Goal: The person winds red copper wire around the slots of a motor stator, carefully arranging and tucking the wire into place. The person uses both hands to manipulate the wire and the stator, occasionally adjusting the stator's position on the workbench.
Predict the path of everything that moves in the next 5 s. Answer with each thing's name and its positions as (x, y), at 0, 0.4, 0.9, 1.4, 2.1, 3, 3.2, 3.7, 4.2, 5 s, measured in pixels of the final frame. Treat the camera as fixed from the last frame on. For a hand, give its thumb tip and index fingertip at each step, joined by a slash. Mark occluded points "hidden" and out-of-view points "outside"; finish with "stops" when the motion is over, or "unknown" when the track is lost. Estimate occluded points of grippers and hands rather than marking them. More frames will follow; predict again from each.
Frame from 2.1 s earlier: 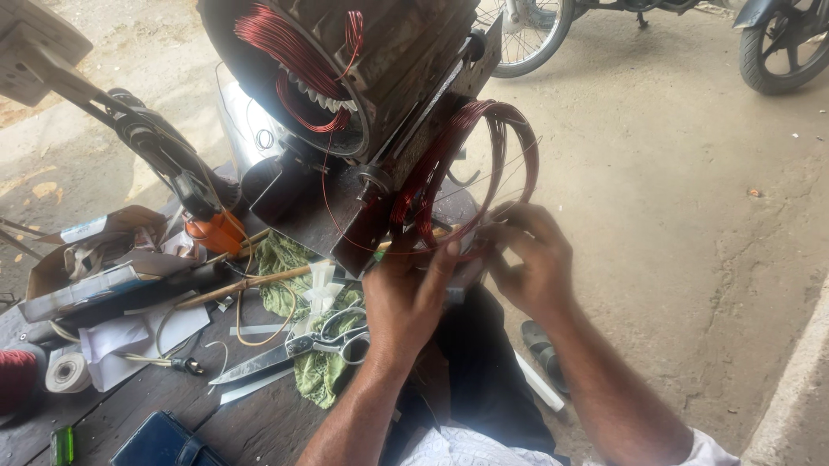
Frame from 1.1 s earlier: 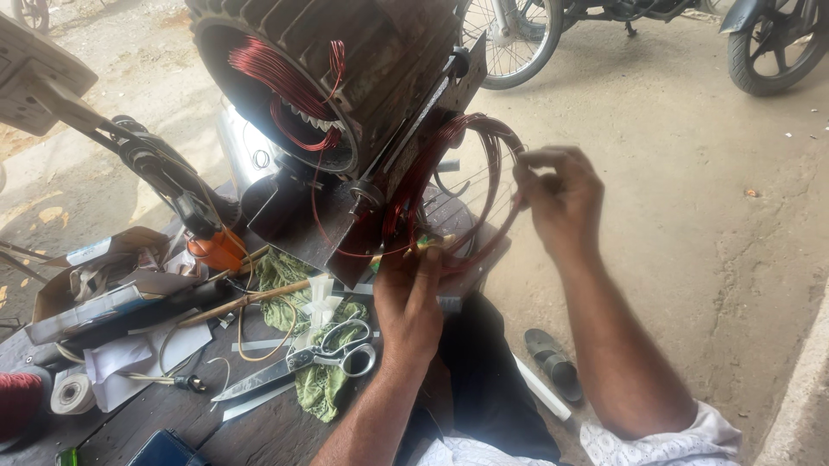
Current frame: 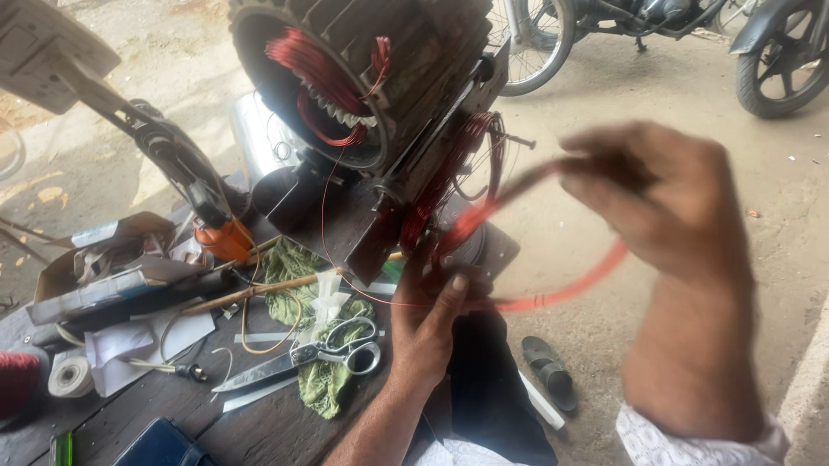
red copper wire coil: (538, 236) (520, 391) (601, 386) (624, 368) (478, 427) (394, 339) (391, 342) (374, 430) (409, 443) (425, 424)
left hand: (458, 280)/(438, 238) (445, 303)/(440, 272) (488, 288)/(490, 262) (518, 267)/(516, 241) (456, 360)/(473, 351) (360, 448)/(378, 379) (340, 410)/(348, 374) outside/(390, 443) outside/(430, 462) (379, 394)/(373, 355)
right hand: (593, 199)/(585, 174) (622, 413)/(579, 395) (506, 206)/(515, 187) (548, 122)/(543, 124) (557, 287)/(560, 269) (434, 264)/(425, 252) (423, 291)/(417, 277) (320, 404)/(304, 379) (372, 403)/(364, 366) (309, 386)/(279, 322)

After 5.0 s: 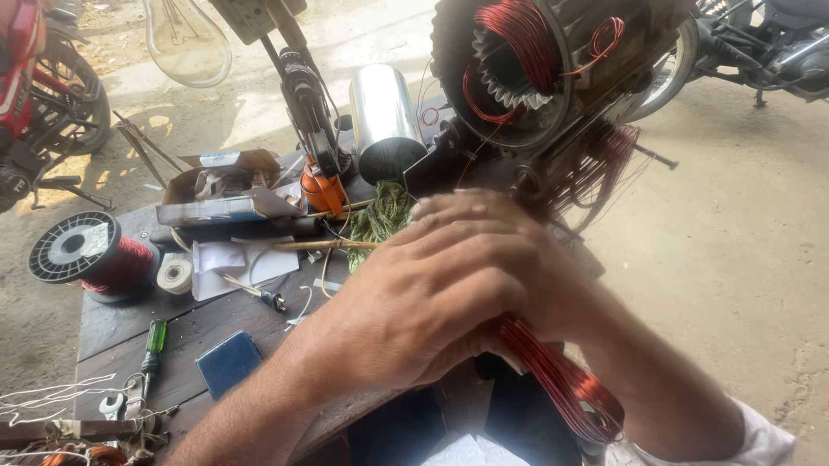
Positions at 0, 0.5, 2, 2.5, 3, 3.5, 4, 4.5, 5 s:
red copper wire coil: (551, 369) (541, 287) (587, 284) (565, 306) (559, 286) (564, 297) (620, 303) (553, 260) (567, 303)
motor stator in ribbed housing: (551, 67) (558, 74) (602, 75) stops
left hand: (508, 335)/(515, 298) (482, 232)/(473, 224) (542, 243)/(549, 228) (491, 259)/(504, 276) (484, 236)/(491, 253) (518, 229)/(522, 292) (624, 413)/(652, 306) (582, 245)/(603, 138) (608, 292)/(628, 207)
right hand: (444, 312)/(428, 253) (491, 289)/(488, 275) (647, 302)/(636, 284) (657, 272)/(631, 268) (622, 294)/(626, 261) (602, 292)/(629, 247) (661, 261)/(643, 231) (639, 246)/(598, 259) (633, 267)/(608, 256)

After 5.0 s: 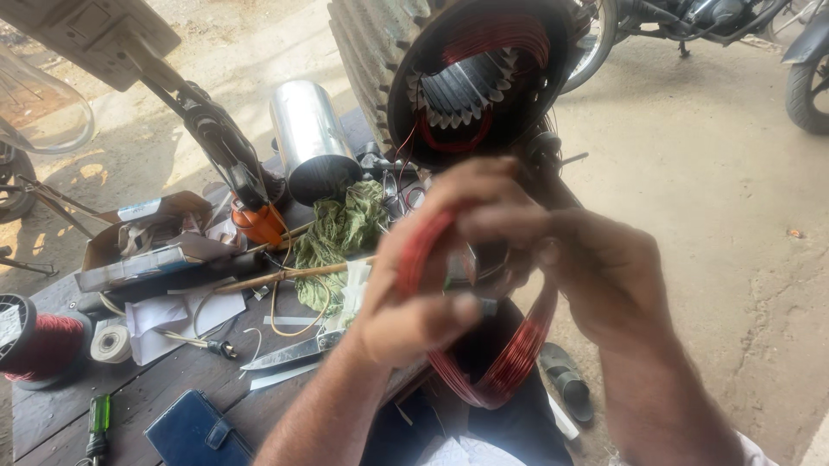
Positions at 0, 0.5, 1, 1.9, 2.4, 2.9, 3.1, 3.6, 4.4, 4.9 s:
red copper wire coil: (477, 304) (494, 309) (492, 295) (442, 267) (468, 281) (466, 298) (456, 286) (458, 286) (449, 281) (412, 271)
left hand: (486, 297)/(512, 195) (467, 285)/(481, 310) (429, 265)/(454, 305) (470, 336)/(426, 156) (501, 360)/(524, 224) (474, 350)/(526, 253) (428, 286)/(492, 199) (474, 299)/(518, 248) (499, 290)/(519, 219) (385, 300)/(478, 253)
right hand: (543, 250)/(519, 243) (543, 254)/(508, 242) (532, 243)/(503, 208) (471, 400)/(546, 202) (474, 345)/(534, 242) (490, 379)/(504, 267) (528, 310)/(499, 251) (507, 254)/(494, 247) (461, 329)/(448, 300) (460, 364)/(456, 313)

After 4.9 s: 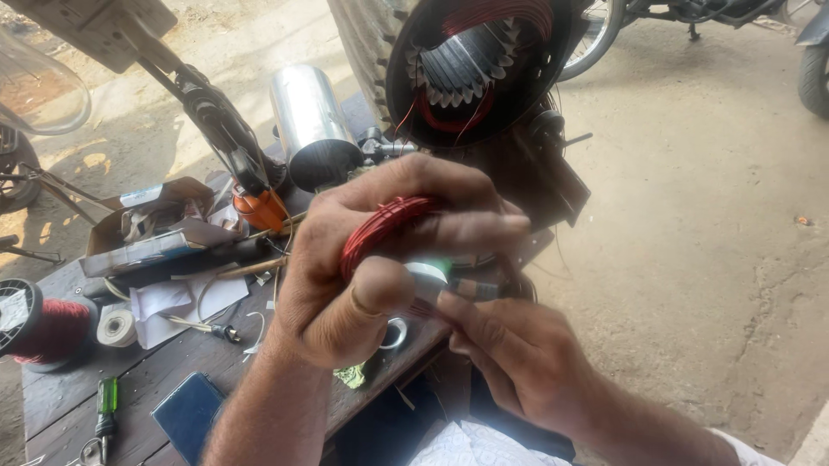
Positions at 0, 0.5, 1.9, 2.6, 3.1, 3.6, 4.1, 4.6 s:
red copper wire coil: (414, 252) (492, 293) (523, 308) (525, 284) (512, 297) (500, 284) (531, 233) (462, 243)
left hand: (384, 274)/(481, 229) (356, 166)/(498, 215) (399, 121)/(498, 111) (494, 216)/(422, 155) (457, 176)/(414, 124) (438, 182)/(413, 151) (447, 147)/(426, 131) (434, 136)/(416, 132)
right hand: (464, 348)/(460, 297) (513, 244)/(563, 199) (524, 252)/(535, 233) (540, 199)/(548, 182) (526, 223)/(534, 205) (515, 202)/(532, 179) (512, 136)/(533, 132) (481, 164)/(519, 151)

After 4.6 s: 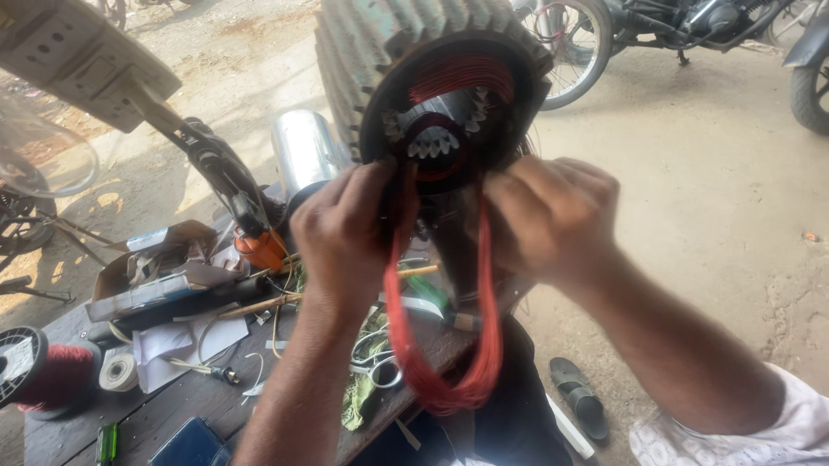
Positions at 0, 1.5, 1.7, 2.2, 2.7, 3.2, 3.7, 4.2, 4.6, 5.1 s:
red copper wire coil: (443, 272) (449, 245) (457, 235) (457, 233) (452, 227) (434, 228) (441, 236) (443, 230) (452, 230) (458, 231)
left hand: (411, 171)/(394, 168) (392, 158)/(380, 137) (386, 176)/(378, 139) (386, 165)/(379, 154) (383, 171)/(367, 153) (384, 171)/(379, 159) (396, 185)/(374, 150) (388, 165)/(380, 143) (379, 153)/(381, 131) (378, 180)/(367, 157)
right hand: (458, 195)/(494, 181) (487, 165)/(493, 160) (489, 153)/(493, 155) (466, 150)/(479, 142) (469, 157)/(476, 146) (470, 193)/(476, 157) (461, 198)/(485, 171) (453, 181)/(483, 161) (469, 159)/(478, 149) (461, 157)/(487, 154)

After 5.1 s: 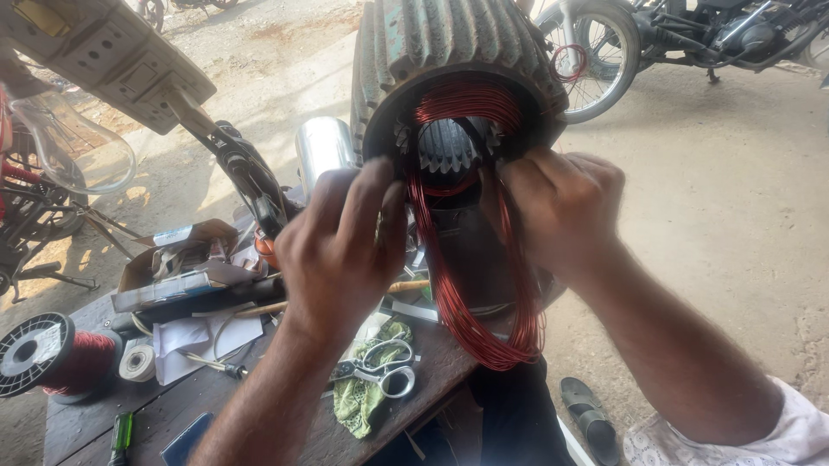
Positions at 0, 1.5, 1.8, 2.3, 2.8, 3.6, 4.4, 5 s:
red copper wire coil: (473, 249) (477, 250) (468, 246) (442, 245) (453, 250) (453, 241) (453, 246) (459, 248)
left hand: (396, 194)/(386, 172) (406, 192)/(396, 158) (404, 181)/(394, 158) (401, 182)/(394, 155) (402, 168)/(393, 164) (392, 160)/(381, 156) (402, 174)/(396, 158) (420, 187)/(395, 158)
right hand: (479, 174)/(506, 172) (485, 173)/(498, 169) (470, 183)/(501, 170) (492, 188)/(495, 178) (489, 186)/(488, 171) (477, 171)/(494, 173) (471, 209)/(503, 184) (473, 207)/(510, 193)

